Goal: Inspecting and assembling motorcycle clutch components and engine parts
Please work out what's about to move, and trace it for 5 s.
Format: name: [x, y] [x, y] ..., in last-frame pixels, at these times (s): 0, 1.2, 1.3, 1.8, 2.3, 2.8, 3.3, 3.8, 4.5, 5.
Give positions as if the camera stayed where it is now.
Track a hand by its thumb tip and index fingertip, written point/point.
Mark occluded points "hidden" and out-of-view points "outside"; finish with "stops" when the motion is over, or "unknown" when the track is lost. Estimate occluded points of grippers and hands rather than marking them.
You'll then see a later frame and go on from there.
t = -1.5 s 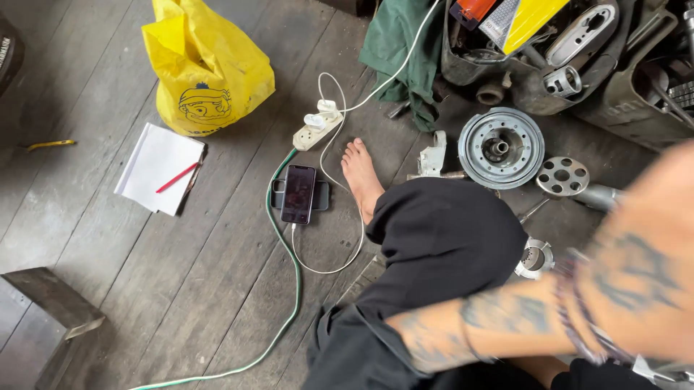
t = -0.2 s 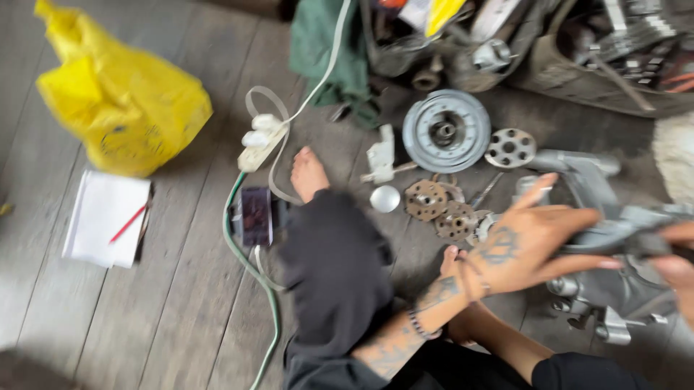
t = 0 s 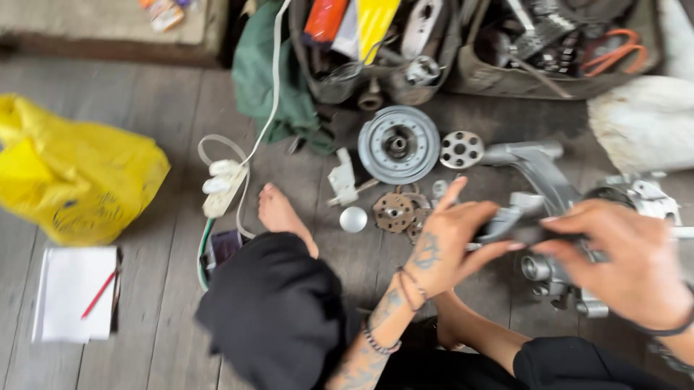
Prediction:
curved silver brake shoe: [507, 220] [472, 243] [474, 248] [443, 229] [437, 232] [414, 262] [410, 250] [425, 229] [426, 230] [412, 233]
black-handled wire brush: [548, 232] [558, 188] [562, 198] [502, 223] [573, 180] [502, 248] [493, 255] [508, 229] [508, 229] [473, 249]
left hand: [513, 246]/[499, 217] [498, 274]/[467, 247] [502, 303]/[496, 246] [447, 249]/[451, 213] [473, 255]/[451, 213] [372, 200]/[411, 195] [374, 200]/[404, 184] [419, 237]/[392, 151] [485, 281]/[393, 164] [444, 320]/[411, 167]
right hand: [541, 242]/[553, 223] [519, 190]/[545, 183] [535, 198]/[544, 195] [495, 229]/[502, 217] [539, 187]/[553, 174] [469, 270]/[467, 228] [457, 287]/[456, 253] [480, 242]/[471, 223] [477, 256]/[473, 238] [460, 303]/[440, 243]

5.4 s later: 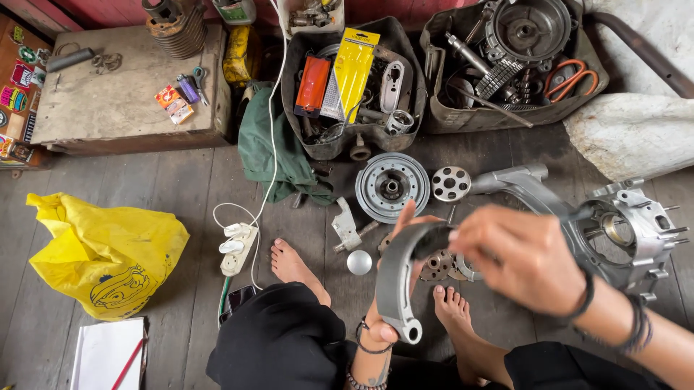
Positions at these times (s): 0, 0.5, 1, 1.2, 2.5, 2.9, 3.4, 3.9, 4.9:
curved silver brake shoe: [395, 273] [407, 269] [399, 270] [402, 268] [399, 247] [399, 249] [375, 257] [413, 261] [468, 220]
black-handled wire brush: [455, 241] [496, 255] [487, 260] [494, 252] [488, 230] [502, 230] [505, 226] [491, 219] [509, 229]
left hand: [392, 327]/[407, 203] [403, 328]/[442, 236] [392, 297]/[412, 252] [386, 309]/[403, 269] [398, 296]/[399, 210] [404, 301]/[404, 197] [361, 301]/[398, 197] [405, 296]/[439, 219] [476, 296]/[391, 202]
right hand: [454, 246]/[462, 250] [447, 253]/[460, 248] [449, 267]/[461, 262] [454, 250]/[464, 243] [472, 228]/[487, 230] [483, 235]/[486, 224] [490, 232]/[491, 218] [464, 234]/[462, 235] [478, 231]/[469, 237]

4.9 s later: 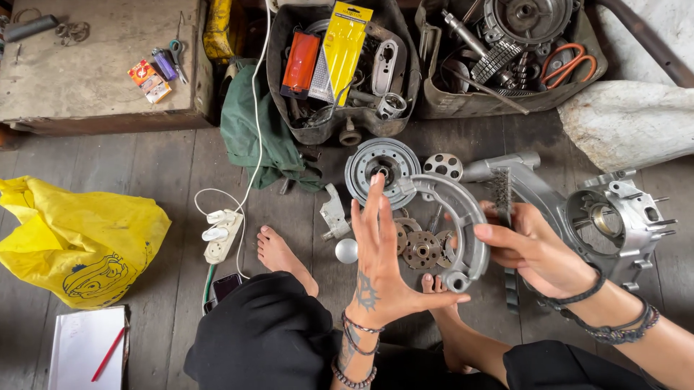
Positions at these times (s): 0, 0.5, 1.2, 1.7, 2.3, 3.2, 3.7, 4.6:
curved silver brake shoe: [464, 217] [429, 261] [411, 282] [411, 280] [409, 277] [420, 270] [425, 274] [406, 269]
black-handled wire brush: [505, 225] [463, 255] [460, 290] [472, 275] [475, 301] [481, 228] [527, 233] [473, 301]
left hand: [470, 297]/[383, 199] [428, 341]/[355, 196] [403, 362]/[386, 200] [416, 356]/[388, 198] [432, 356]/[372, 209] [431, 338]/[419, 213] [432, 348]/[397, 193] [424, 354]/[353, 203]
right hand: [474, 228]/[463, 233] [443, 277]/[410, 265] [440, 319]/[437, 294] [448, 289]/[453, 282] [451, 319]/[462, 315] [461, 236]/[470, 221] [509, 237]/[514, 221] [448, 312]/[430, 292]

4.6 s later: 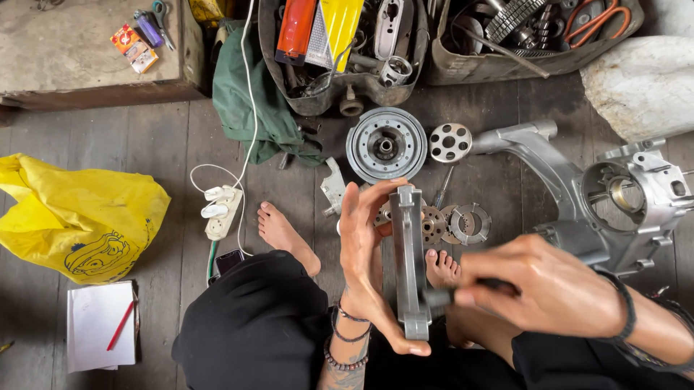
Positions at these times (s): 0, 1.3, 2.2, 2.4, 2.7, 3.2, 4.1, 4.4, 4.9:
curved silver brake shoe: [410, 260] [418, 256] [418, 238] [423, 251] [444, 257] [472, 210] [450, 231] [458, 235] [483, 254]
black-handled wire brush: [483, 289] [461, 258] [525, 237] [519, 227] [481, 248] [514, 198] [518, 225] [539, 212] [523, 196]
left hand: [428, 350]/[352, 186] [426, 352]/[410, 201] [381, 294]/[382, 162] [360, 250]/[400, 161] [394, 229]/[452, 180] [472, 259]/[456, 206] [453, 253]/[440, 235] [459, 255]/[454, 232] [475, 290]/[469, 253]
right hand: [455, 300]/[436, 279] [454, 257]/[474, 258] [510, 243]/[502, 239] [496, 240]/[500, 224] [441, 301]/[454, 242] [479, 231]/[482, 194] [488, 254]/[500, 220] [513, 229]/[522, 212] [501, 209]/[503, 210]

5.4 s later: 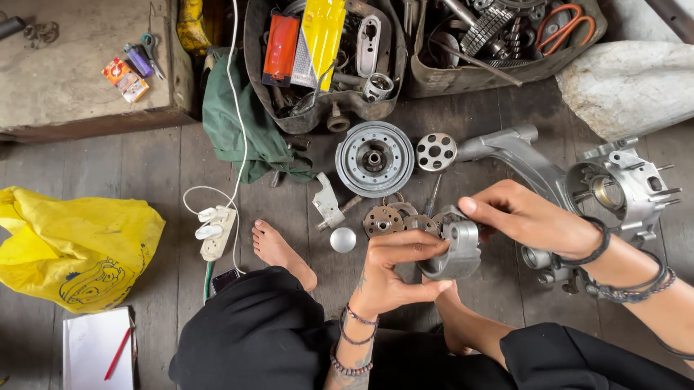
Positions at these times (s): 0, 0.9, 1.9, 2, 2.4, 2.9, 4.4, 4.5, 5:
curved silver brake shoe: [460, 249] [444, 258] [414, 250] [417, 255] [404, 222] [409, 225] [418, 230] [413, 228] [384, 226]
black-handled wire brush: [477, 220] [495, 181] [472, 265] [492, 273] [490, 227] [522, 205] [463, 230] [458, 229] [440, 244]
left hand: [453, 280]/[449, 249] [421, 234]/[444, 218] [400, 244]/[406, 206] [406, 249]/[405, 204] [403, 235]/[390, 214] [406, 246]/[386, 223] [403, 223]/[407, 200] [395, 219]/[403, 199] [367, 214]/[377, 211]
right hand: [461, 204]/[504, 219] [455, 197]/[452, 188] [466, 266]/[473, 266] [481, 282]/[487, 281] [481, 237]/[484, 221] [487, 206]/[499, 193] [432, 229]/[441, 223] [427, 228]/[437, 223] [435, 244]/[432, 237]

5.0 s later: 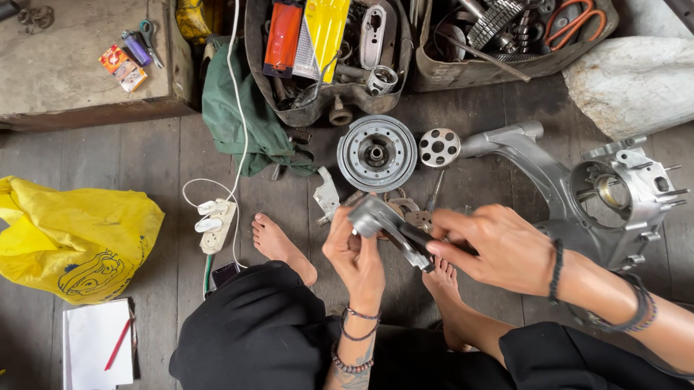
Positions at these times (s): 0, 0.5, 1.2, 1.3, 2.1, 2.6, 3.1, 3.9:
curved silver brake shoe: [388, 225] [373, 219] [401, 238] [404, 231] [396, 221] [392, 218] [404, 198] [426, 222]
black-handled wire brush: [445, 245] [455, 232] [434, 274] [445, 281] [485, 225] [484, 232] [491, 204] [502, 196]
left hand: [371, 213]/[381, 210] [355, 207]/[357, 196] [380, 214]/[393, 219] [387, 211]/[397, 213] [368, 217]/[369, 201] [364, 209]/[366, 209] [376, 208]/[375, 202] [446, 242]/[427, 207]
right hand: [439, 245]/[437, 238] [460, 240]/[462, 224] [436, 278]/[427, 269] [444, 288]/[439, 280] [463, 231]/[456, 223] [458, 277]/[453, 214] [464, 217]/[460, 219] [513, 205]/[488, 174]

